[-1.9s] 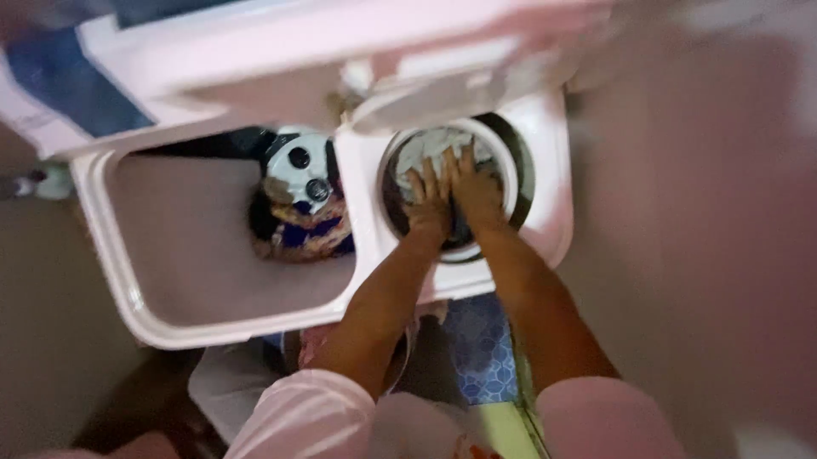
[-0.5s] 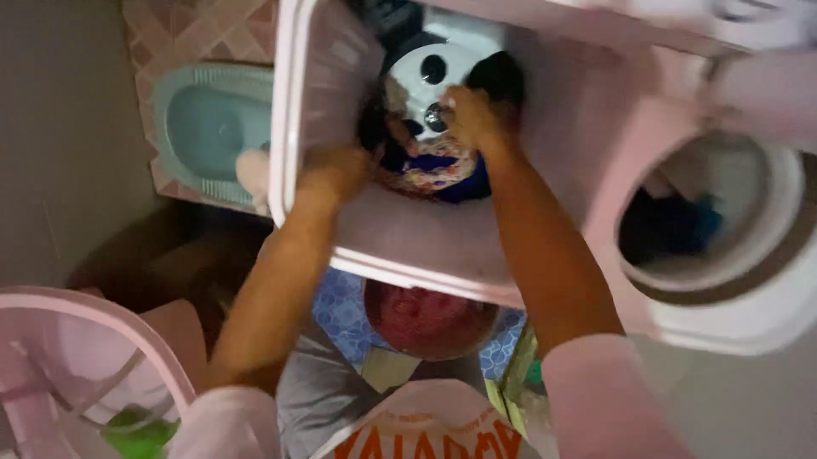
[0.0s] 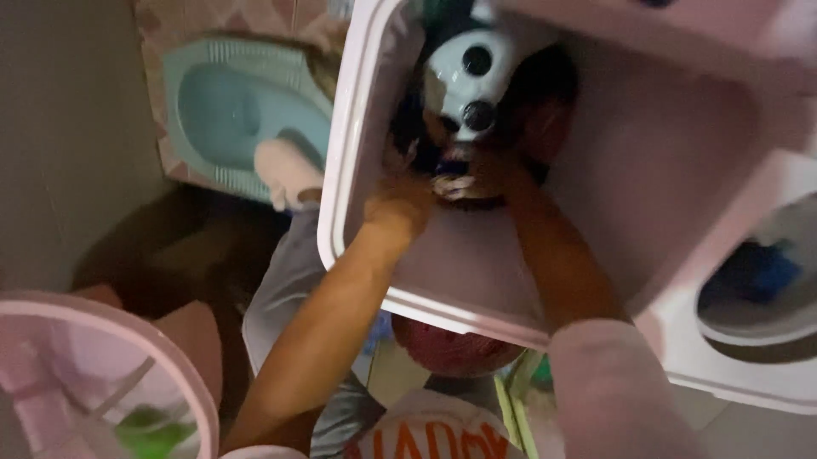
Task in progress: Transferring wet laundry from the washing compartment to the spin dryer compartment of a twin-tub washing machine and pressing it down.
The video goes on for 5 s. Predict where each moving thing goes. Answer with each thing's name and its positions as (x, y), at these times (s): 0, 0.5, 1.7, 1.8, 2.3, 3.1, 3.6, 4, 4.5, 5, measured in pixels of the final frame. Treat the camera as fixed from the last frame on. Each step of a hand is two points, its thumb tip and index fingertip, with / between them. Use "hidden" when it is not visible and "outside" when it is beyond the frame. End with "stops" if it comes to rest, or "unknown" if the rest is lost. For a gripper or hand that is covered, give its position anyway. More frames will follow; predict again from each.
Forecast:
colorful floral garment: (453, 181) (573, 275) outside outside outside (583, 260) outside (729, 256) (725, 249) (676, 212)
left hand: (417, 198)/(416, 198) (533, 245)/(538, 171) (576, 445)/(493, 323) outside/(651, 352) outside/(738, 444) (588, 184)/(561, 196) outside (681, 245)/(710, 234) (702, 249)/(763, 202) (643, 223)/(668, 193)
right hand: (469, 178)/(475, 160) (552, 298)/(558, 237) outside outside outside/(650, 349) (549, 275)/(571, 243) outside (726, 277)/(728, 250) (720, 270)/(776, 222) (655, 246)/(676, 205)

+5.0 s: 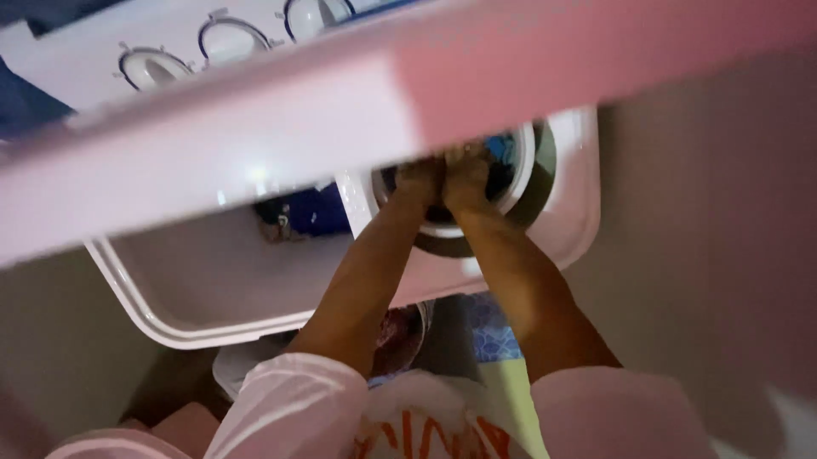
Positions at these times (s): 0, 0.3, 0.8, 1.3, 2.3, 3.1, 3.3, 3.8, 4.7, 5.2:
colorful floral garment: (457, 156) (432, 135) (433, 171) stops
dark brown patterned garment: (334, 127) (334, 127) (334, 127) (321, 128) (161, 252) (54, 360) (152, 264) (105, 319) (69, 349) (163, 306)
left hand: (440, 178)/(445, 145) (449, 167)/(447, 145) (214, 241)/(219, 239) (255, 267)/(268, 274) (186, 272)/(158, 256) (252, 297)/(135, 241) (186, 279)/(173, 265) (84, 355)/(22, 349) (34, 331)/(34, 266) (94, 293)/(70, 219)
right hand: (454, 190)/(449, 151) (447, 207)/(446, 140) (267, 188)/(259, 176) (311, 163)/(322, 150) (121, 298)/(86, 271) (9, 417)/(42, 388) (37, 393)/(43, 347) (167, 360)/(161, 252) (56, 401)/(21, 324) (174, 325)/(183, 284)

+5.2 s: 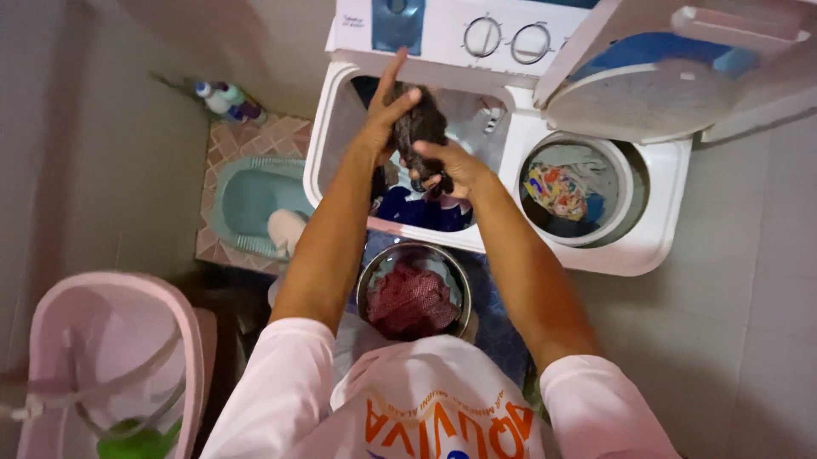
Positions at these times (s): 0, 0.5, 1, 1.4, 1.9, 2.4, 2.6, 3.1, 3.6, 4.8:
dark brown patterned garment: (420, 131) (413, 132) (467, 131) (574, 157) (582, 182) (598, 193) (584, 189) stops
pink garment with white trim: (443, 194) (443, 194) (443, 194) (443, 194) (443, 194) (443, 194) (443, 194) (443, 194) (436, 186) (415, 129)
left hand: (415, 94)/(414, 62) (415, 108)/(411, 109) (474, 101)/(465, 114) (581, 128)/(571, 108) (562, 199)/(567, 172) (583, 209)/(619, 181) (564, 221)/(594, 189) (377, 166)/(377, 165) (369, 208)/(369, 214) (360, 102)/(371, 110)
right hand: (415, 146)/(405, 143) (406, 158)/(422, 140) (459, 144)/(461, 136) (583, 164)/(588, 153) (609, 212)/(605, 207) (617, 204)/(613, 199) (615, 201)/(607, 200) (434, 151)/(434, 150) (433, 171)/(435, 177) (436, 41)/(418, 48)

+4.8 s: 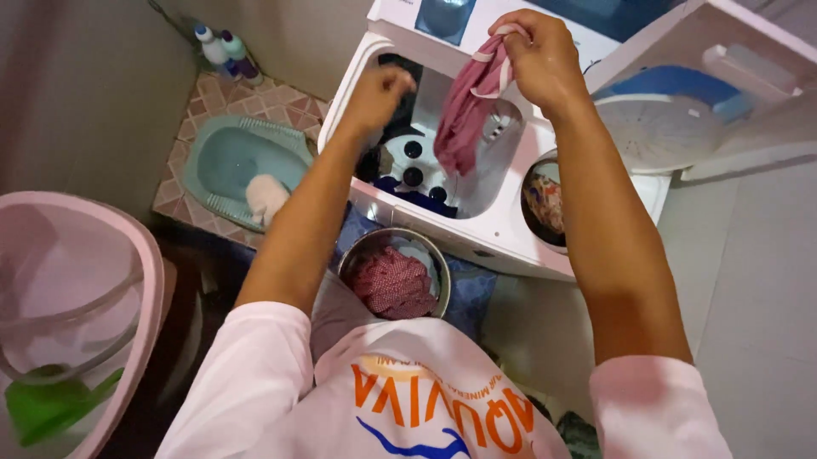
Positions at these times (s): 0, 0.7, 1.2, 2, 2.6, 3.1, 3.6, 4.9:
pink garment with white trim: (470, 108) (474, 134) (436, 124) (463, 154) (465, 113) (455, 68) (475, 87) (453, 134)
left hand: (409, 76)/(416, 87) (450, 77)/(462, 85) (463, 92)/(469, 79) (388, 153)/(384, 114) (469, 45)/(475, 41) (457, 129)/(439, 61) (455, 84)/(479, 54) (463, 95)/(458, 93)
right hand: (514, 29)/(494, 32) (557, 69)/(541, 82) (476, 99)/(468, 94) (534, 147)/(552, 155) (483, 105)/(511, 89) (482, 22)/outside (523, 123)/(510, 117) (439, 135)/(440, 139)

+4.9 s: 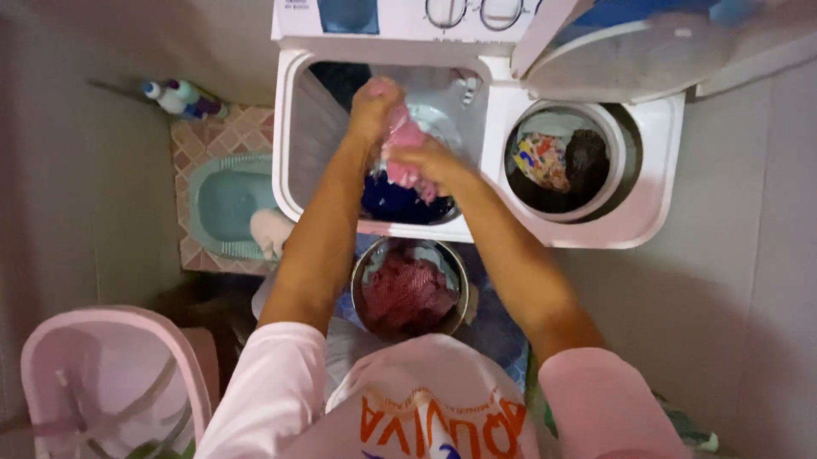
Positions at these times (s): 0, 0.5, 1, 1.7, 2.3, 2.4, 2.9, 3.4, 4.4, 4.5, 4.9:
pink garment with white trim: (402, 143) (406, 133) (580, 147) (559, 157) (556, 143) (556, 145) (572, 147) stops
black garment: hidden hidden (354, 169) (354, 169) (354, 169) (354, 169) (354, 169) (353, 169) (377, 111) (388, 116) (401, 142)
cream printed cloth: hidden hidden hidden (367, 154) (367, 154) (367, 154) (367, 154) (366, 150) (440, 86) (456, 78) (456, 95)
pale beige garment: hidden hidden hidden (349, 198) (349, 198) (349, 198) (349, 198) (353, 176) (368, 73) (370, 72) (422, 198)
left hand: (403, 90)/(397, 88) (395, 96)/(392, 94) (533, 106)/(545, 78) (519, 199)/(518, 155) (536, 184)/(539, 142) (536, 190)/(541, 148) (426, 164)/(431, 163) (347, 211)/(348, 219) (363, 162)/(360, 149) (372, 145)/(357, 128) (440, 177)/(428, 135)
right hand: (387, 152)/(395, 147) (392, 156)/(409, 131) (553, 156)/(540, 156) (596, 149)/(599, 139) (539, 152)/(542, 135) (536, 148)/(541, 135) (480, 143)/(481, 138) (346, 185)/(345, 153) (426, 86)/(416, 82) (447, 69)/(431, 70) (461, 123)/(444, 102)

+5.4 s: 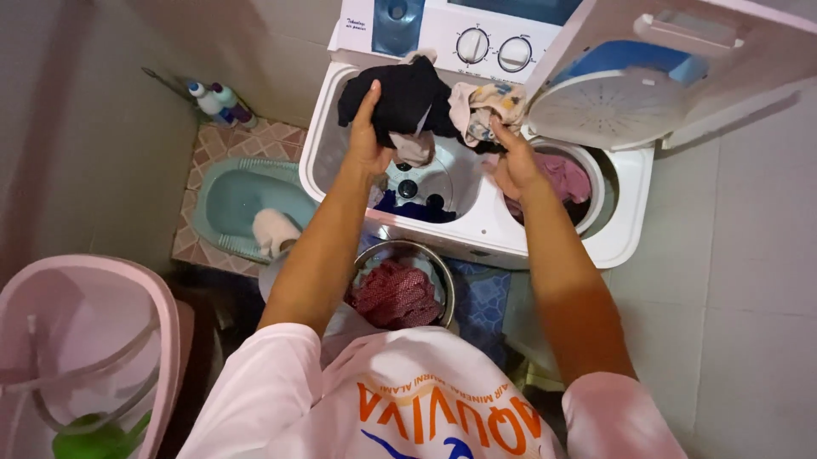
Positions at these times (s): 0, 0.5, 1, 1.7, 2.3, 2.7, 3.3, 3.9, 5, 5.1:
black garment: (398, 97) (407, 111) (444, 109) (564, 122) (539, 194) stops
cream printed cloth: (485, 110) (519, 127) (494, 98) (632, 106) (593, 180) hidden hidden hidden hidden hidden
pale beige garment: (412, 144) (407, 148) (427, 146) (471, 91) (493, 117) (592, 149) (563, 189) (549, 175) (555, 190) (555, 190)
left hand: (376, 84)/(399, 79) (387, 85)/(403, 88) (427, 123)/(418, 91) (433, 72)/(425, 54) (483, 95)/(486, 78) (596, 136)/(621, 108) (530, 155)/(535, 136) (521, 211)/(532, 169) (368, 159)/(372, 157) (352, 175)/(352, 178)
right hand: (494, 119)/(480, 112) (539, 120)/(525, 108) (466, 107)/(478, 83) (604, 118)/(635, 80) (608, 171)/(612, 161) (598, 168)/(615, 160) (606, 182)/(609, 175) (530, 220)/(541, 171) (424, 154)/(422, 145) (403, 166)/(403, 162)

